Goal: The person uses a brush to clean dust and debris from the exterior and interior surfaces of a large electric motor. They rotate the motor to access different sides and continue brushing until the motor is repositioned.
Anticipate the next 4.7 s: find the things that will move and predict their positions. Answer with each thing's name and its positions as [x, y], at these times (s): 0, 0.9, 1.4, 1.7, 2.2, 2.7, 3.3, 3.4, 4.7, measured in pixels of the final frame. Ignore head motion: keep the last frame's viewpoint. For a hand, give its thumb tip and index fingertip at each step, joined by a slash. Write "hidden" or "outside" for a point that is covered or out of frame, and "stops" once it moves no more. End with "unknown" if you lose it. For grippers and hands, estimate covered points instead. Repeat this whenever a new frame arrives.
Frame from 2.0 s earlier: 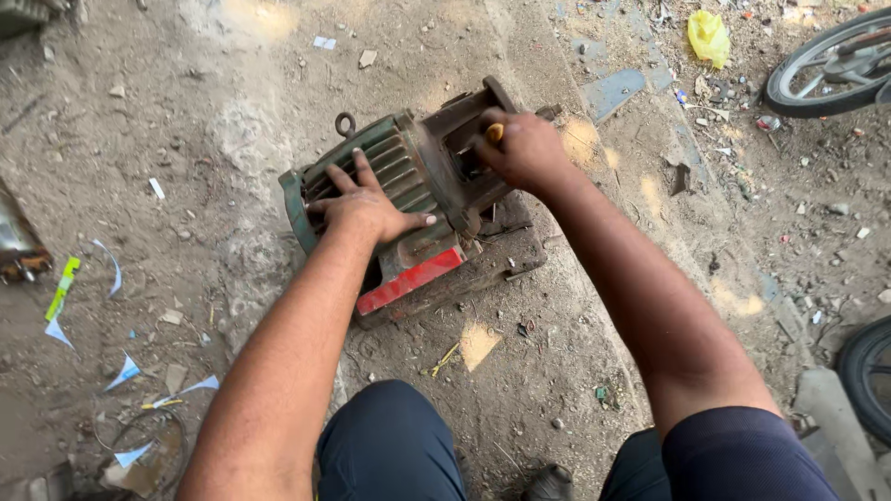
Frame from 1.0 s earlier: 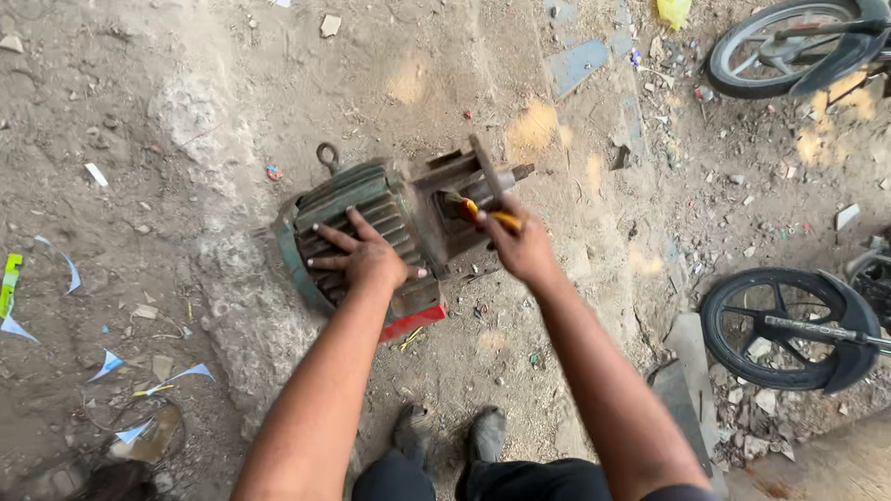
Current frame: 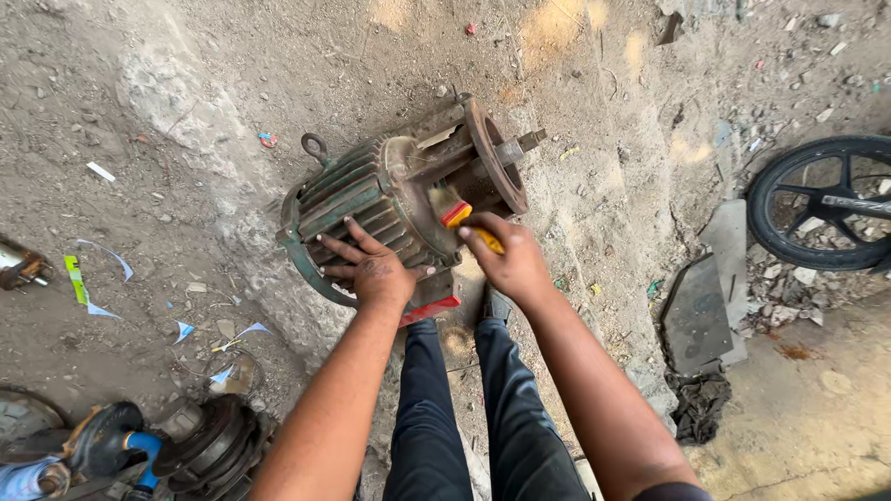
yellow-handled paintbrush: [464, 221] [498, 206] [483, 203] [494, 200] [508, 189] [502, 203] [499, 198] [498, 197] [496, 181]
large rusty green electric motor: [394, 206] [403, 204] [404, 204] [409, 204] stops
left hand: [431, 270]/[343, 218] [450, 262]/[368, 214] [454, 263]/[372, 216] [452, 261]/[385, 218] [426, 252]/[393, 210] stops
right hand: [466, 232]/[475, 219] [493, 214]/[513, 196] [473, 205]/[495, 195] [488, 210]/[511, 191] [501, 212]/[520, 197] [503, 219]/[521, 194] [482, 194]/[504, 175] [478, 195]/[495, 178] [468, 158]/[506, 149]

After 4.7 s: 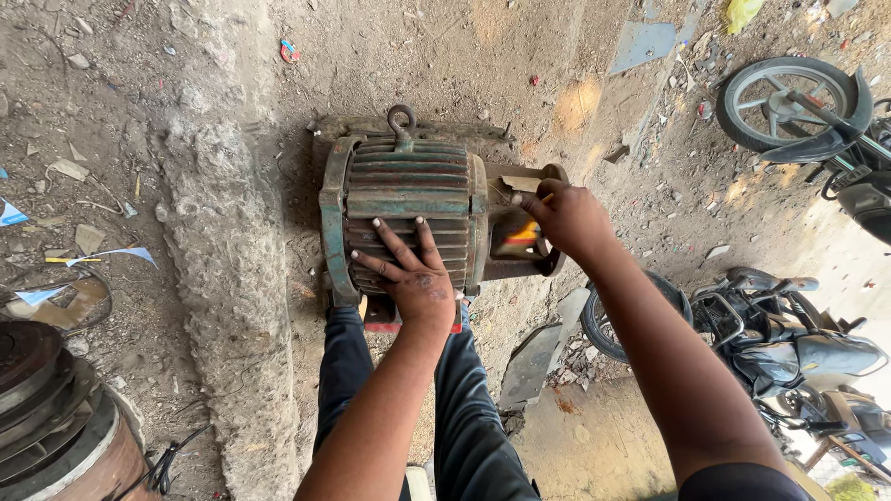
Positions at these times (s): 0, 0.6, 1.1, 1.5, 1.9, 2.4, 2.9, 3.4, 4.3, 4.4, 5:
yellow-handled paintbrush: [526, 232] [515, 242] [505, 252] [515, 243] [534, 236] [507, 237] [516, 232] [506, 236] [564, 255] [544, 247] [503, 229]
large rusty green electric motor: [440, 213] [440, 214] [442, 210] [441, 207] [441, 204] [443, 202] [442, 202] [437, 205] [417, 202] [410, 201] [410, 208]
left hand: [429, 258]/[418, 213] [436, 268]/[417, 219] [428, 261]/[414, 214] [429, 260]/[415, 210] [427, 251]/[419, 201] [427, 247]/[421, 196] [425, 250]/[420, 194] [424, 262]/[408, 196] [430, 256]/[340, 188] [423, 258]/[336, 187] [426, 266]/[345, 196]
right hand: [517, 203]/[542, 209] [500, 216]/[523, 227] [509, 266]/[517, 257] [513, 252]/[519, 245] [511, 252]/[519, 250] [516, 249]/[520, 242] [521, 237]/[521, 232] [515, 248]/[514, 236] [591, 270]/[589, 263] [569, 258]/[567, 253] [519, 230]/[514, 226]

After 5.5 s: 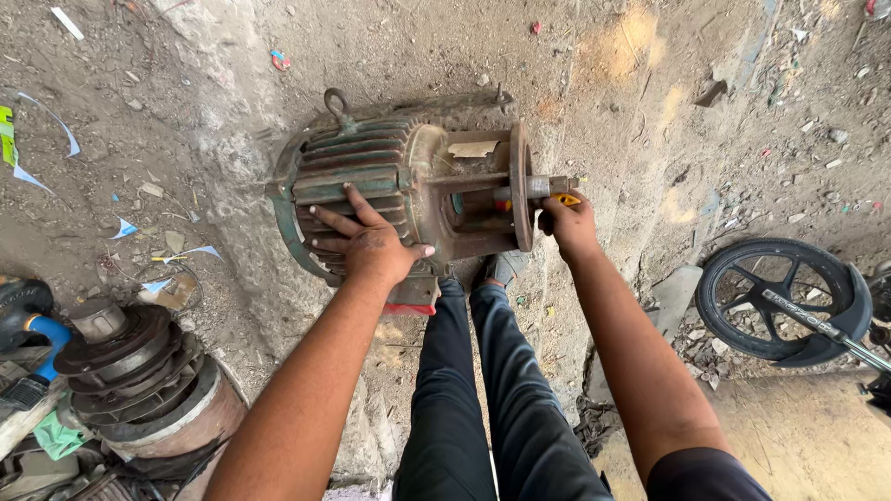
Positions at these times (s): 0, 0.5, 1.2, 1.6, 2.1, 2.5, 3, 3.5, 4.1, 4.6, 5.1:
left hand: [431, 250]/[341, 187] [434, 249]/[345, 184] [410, 218]/[414, 163] [402, 216]/[409, 159] [404, 215]/[411, 157] [404, 213]/[413, 154] [405, 219]/[413, 154] [402, 221]/[412, 156] [403, 224]/[412, 157] [403, 223]/[411, 159] [404, 228]/[412, 166]

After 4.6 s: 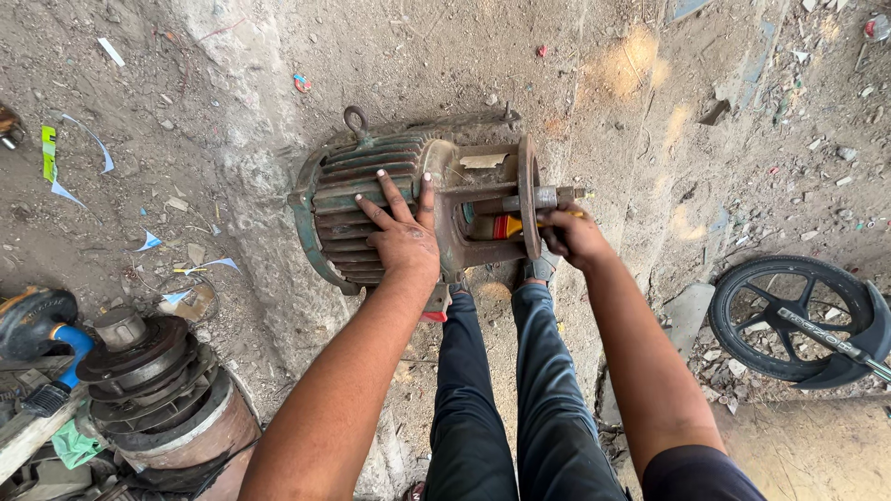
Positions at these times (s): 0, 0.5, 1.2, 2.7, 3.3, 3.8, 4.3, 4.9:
yellow-handled paintbrush: [517, 225] [519, 220] [519, 227] [500, 225] [505, 232] [509, 209] [501, 223] [502, 223]
left hand: [415, 233]/[424, 172] [416, 238]/[425, 179] [415, 244]/[425, 186] [408, 276]/[396, 187] [409, 280]/[394, 186] [408, 280]/[393, 181] stops
right hand: [545, 210]/[543, 210] [546, 213]/[545, 212] [547, 221]/[545, 221] [538, 210]/[534, 226] [536, 214]/[525, 229] [568, 186]/[526, 203] [536, 207]/[525, 215] [537, 205]/[520, 209]

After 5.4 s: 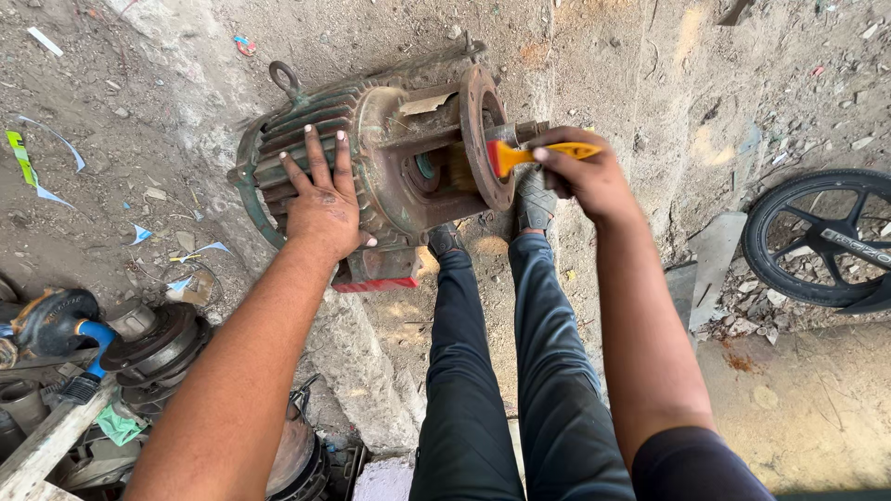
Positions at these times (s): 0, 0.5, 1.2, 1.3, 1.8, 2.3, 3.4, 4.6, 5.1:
yellow-handled paintbrush: [512, 157] [461, 191] [457, 187] [457, 175] [454, 172] [449, 172] [575, 179] [500, 173] [521, 176]
left hand: [374, 242]/[335, 135] [368, 242]/[329, 133] [377, 240]/[337, 127] [377, 240]/[338, 127] [379, 241]/[339, 128] [378, 242]/[340, 133] [379, 245]/[343, 139] [360, 211]/[356, 138] [350, 211]/[353, 137]
right hand: [544, 154]/[539, 149] [484, 207]/[479, 195] [493, 187]/[478, 179] [498, 180]/[483, 170] [490, 177]/[476, 170] [474, 168]/[467, 160] [652, 154]/[619, 170] [514, 172]/[517, 168] [514, 166]/[512, 170]

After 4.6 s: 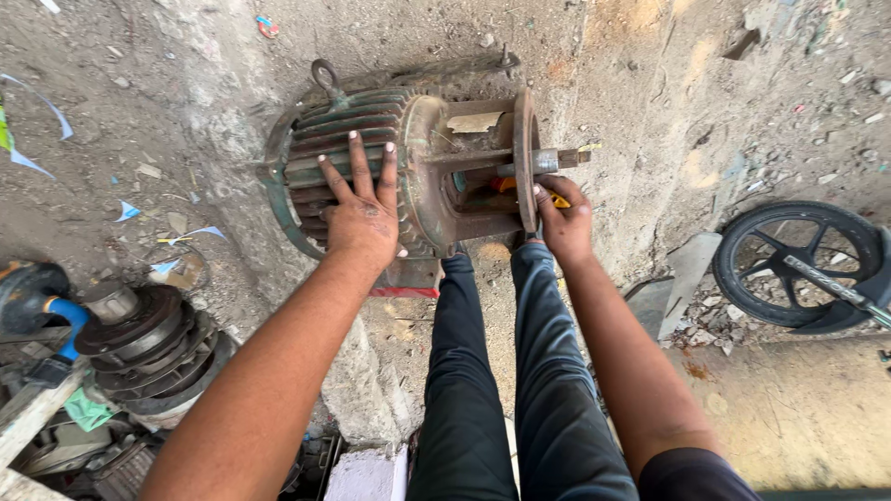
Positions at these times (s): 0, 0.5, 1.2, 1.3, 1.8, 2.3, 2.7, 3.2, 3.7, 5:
yellow-handled paintbrush: [521, 186] [541, 192] [569, 202] [572, 187] [559, 181] [575, 143] [654, 150] [590, 164] [556, 174] [668, 119]
large rusty green electric motor: [402, 170] [399, 167] [396, 166] [395, 166] [392, 165] [384, 161] [387, 165] [392, 164] [396, 165] [403, 167]
left hand: [383, 215]/[387, 141] [373, 214]/[384, 141] [404, 252]/[382, 138] [403, 249]/[382, 135] [397, 245]/[374, 133] [377, 249]/[371, 144] [389, 248]/[364, 135] [398, 243]/[375, 133] [405, 240]/[384, 130] [401, 228]/[389, 132]
right hand: [535, 188]/[537, 183] [537, 183]/[533, 185] [586, 220]/[594, 211] [588, 204]/[591, 195] [586, 187]/[580, 175] [607, 159]/[597, 142] [668, 162]/[664, 148] [599, 167]/[595, 156] [579, 188]/[580, 175] [671, 111]/[674, 102]

